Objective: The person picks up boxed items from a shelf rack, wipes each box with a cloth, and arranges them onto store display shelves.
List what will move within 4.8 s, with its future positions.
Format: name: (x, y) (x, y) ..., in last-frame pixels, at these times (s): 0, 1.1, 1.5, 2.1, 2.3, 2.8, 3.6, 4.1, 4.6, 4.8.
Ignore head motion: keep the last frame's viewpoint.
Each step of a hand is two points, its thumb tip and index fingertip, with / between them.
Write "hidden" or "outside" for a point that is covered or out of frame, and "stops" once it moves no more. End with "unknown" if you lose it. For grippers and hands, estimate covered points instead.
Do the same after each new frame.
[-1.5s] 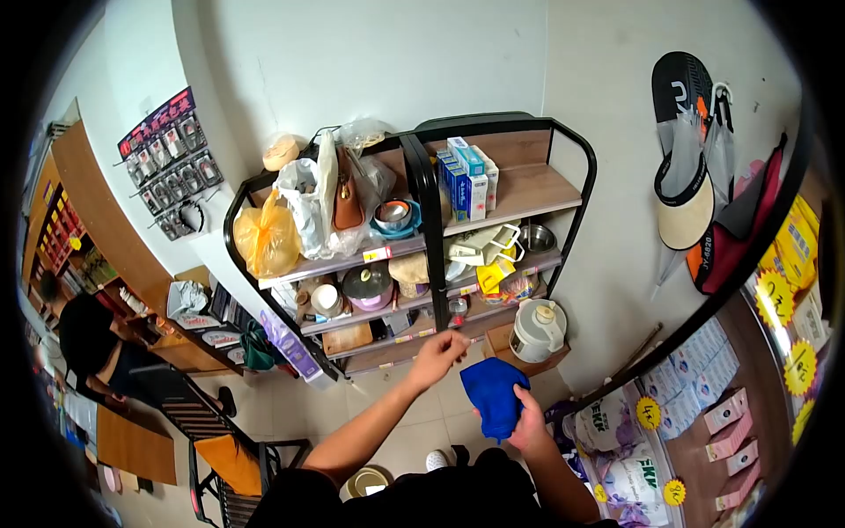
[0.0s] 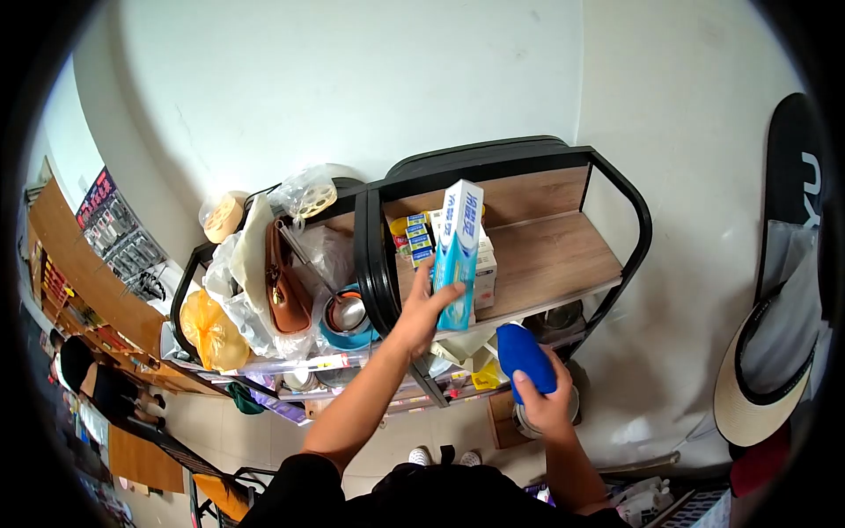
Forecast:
blue cloth: (524, 359) (369, 419) (343, 502) outside hidden hidden hidden hidden hidden hidden
teal and white toothpaste box: (457, 255) (312, 443) (331, 484) outside hidden hidden hidden hidden hidden hidden
left hand: (461, 283)/(444, 257) (358, 427)/(388, 406) (371, 466)/(415, 446) outside outside unknown
right hand: (520, 373)/(527, 352) (376, 445)/(358, 411) (344, 516)/(331, 499) outside unknown

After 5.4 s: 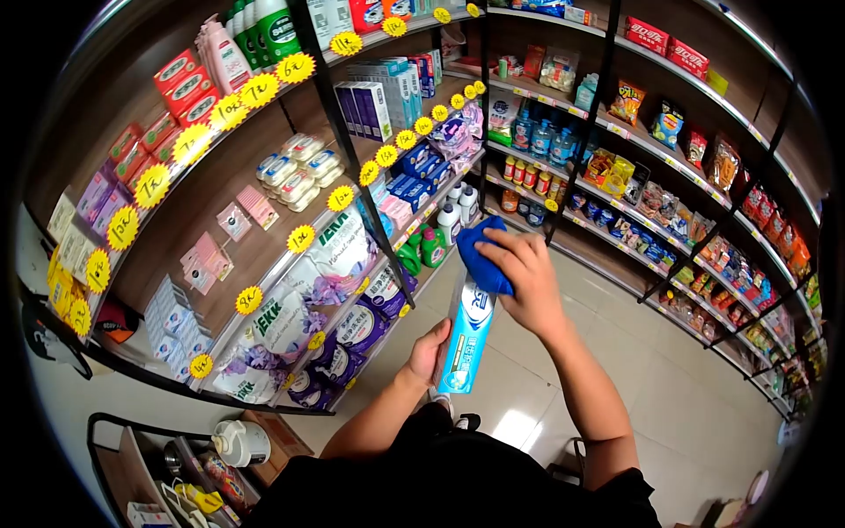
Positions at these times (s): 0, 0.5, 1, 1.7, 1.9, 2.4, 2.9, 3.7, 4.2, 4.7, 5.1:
blue cloth: (483, 256) (473, 215) (469, 194) (557, 151) (571, 117) (567, 108) (539, 90) (491, 90) (478, 69) (440, 61) (420, 67)
teal and white toothpaste box: (470, 325) (471, 207) (467, 184) (505, 154) (527, 161) (530, 149) (508, 126) (451, 80) (440, 59) (413, 50) (394, 59)
left hand: (438, 317)/(474, 321) (452, 205)/(478, 203) (449, 173)/(469, 175) (517, 166)/(503, 143) (536, 174)/(520, 149) (534, 154)/(528, 128) (517, 130)/(505, 116) (452, 69)/(458, 74) (445, 49)/(433, 58) (417, 41)/(402, 47) (408, 54)/(392, 57)
right hand: (497, 279)/(483, 246) (485, 240)/(471, 209) (473, 207)/(461, 186) (556, 160)/(553, 143) (575, 125)/(570, 107) (580, 121)/(565, 104) (544, 94)/(536, 84) (485, 87)/(475, 78) (473, 68)/(460, 56) (433, 50)/(424, 49) (409, 56)/(403, 55)

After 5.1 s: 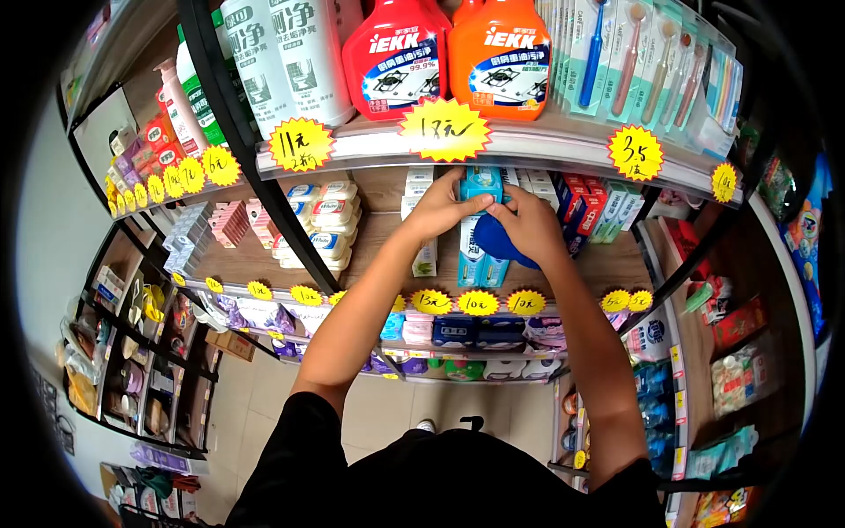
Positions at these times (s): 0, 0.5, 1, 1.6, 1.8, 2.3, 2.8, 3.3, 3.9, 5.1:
blue cloth: (499, 239) (490, 228) (485, 226) (503, 301) (481, 365) (354, 446) (228, 486) (184, 422) (146, 371) (124, 310)
left hand: (492, 198)/(481, 177) (476, 188)/(467, 183) (469, 193)/(457, 180) (462, 241)/(440, 213) (459, 341)/(454, 331) (339, 439)/(341, 427) (216, 482)/(211, 466) (176, 422)/(177, 421) (138, 368)/(140, 370) (104, 288)/(100, 283)
right hand: (491, 205)/(498, 189) (486, 193)/(495, 188) (487, 186)/(494, 181) (515, 259)/(510, 264) (487, 329)/(477, 335) (350, 433)/(349, 431) (219, 473)/(220, 466) (175, 403)/(179, 414) (142, 358)/(148, 369) (122, 300)/(124, 307)

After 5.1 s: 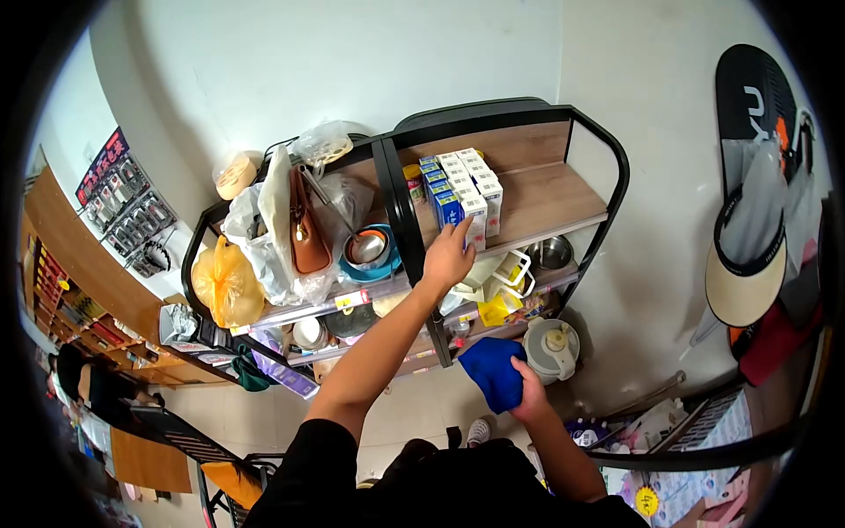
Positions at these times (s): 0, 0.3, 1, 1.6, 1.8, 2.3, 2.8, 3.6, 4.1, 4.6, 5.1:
blue cloth: (494, 372) (502, 347) (531, 303) (511, 315) (500, 345) (472, 434) outside hidden hidden hidden hidden
white and purple toothpaste box: (475, 222) (476, 218) (487, 244) hidden hidden hidden hidden hidden hidden hidden hidden
left hand: (471, 247)/(470, 220) (477, 232)/(475, 209) (492, 249)/(483, 226) (506, 328)/(513, 294) (487, 361)/(495, 330) (468, 437)/(494, 414) outside unknown
right hand: (512, 357)/(493, 353) (520, 333)/(501, 329) (542, 294)/(533, 287) (527, 336)/(515, 311) (512, 366)/(503, 338) (475, 463)/(477, 435) outside unknown

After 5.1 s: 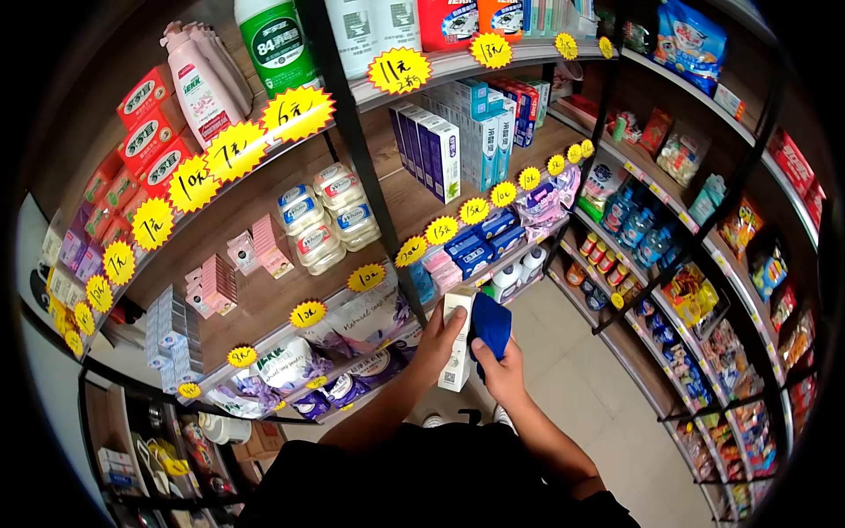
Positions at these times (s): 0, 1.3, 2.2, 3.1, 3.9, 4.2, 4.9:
blue cloth: (490, 327) (527, 254) (531, 305) (588, 303) (561, 292) (581, 296) (537, 256)
white and purple toothpaste box: (457, 341) (511, 307) (497, 283) (546, 293) (542, 284) (534, 282) (483, 214)
left hand: (458, 308)/(459, 292) (499, 284)/(498, 266) (461, 265)/(492, 247) (537, 277)/(530, 266) (523, 277)/(511, 256) (512, 275)/(512, 251) (490, 218)/(465, 199)
right hand: (474, 344)/(474, 330) (531, 272)/(533, 248) (531, 331)/(532, 305) (588, 315)/(584, 298) (567, 306)/(567, 288) (582, 305)/(573, 288) (534, 264)/(530, 248)

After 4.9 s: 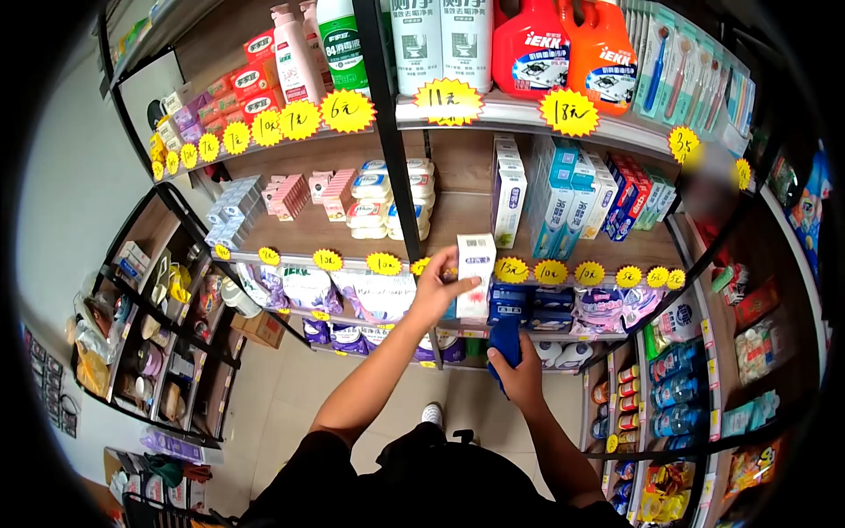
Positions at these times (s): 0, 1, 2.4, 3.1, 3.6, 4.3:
blue cloth: (504, 346) (520, 305) (526, 295) stops
white and purple toothpaste box: (474, 275) (478, 181) stops
left hand: (476, 282)/(467, 251) (479, 180)/(470, 165) (486, 181)/(475, 172) (485, 188)/(492, 185) (486, 192)/(492, 190) (486, 192)/(495, 193)
right hand: (494, 351)/(507, 335) (510, 310)/(520, 304) (517, 304)/(525, 295) stops

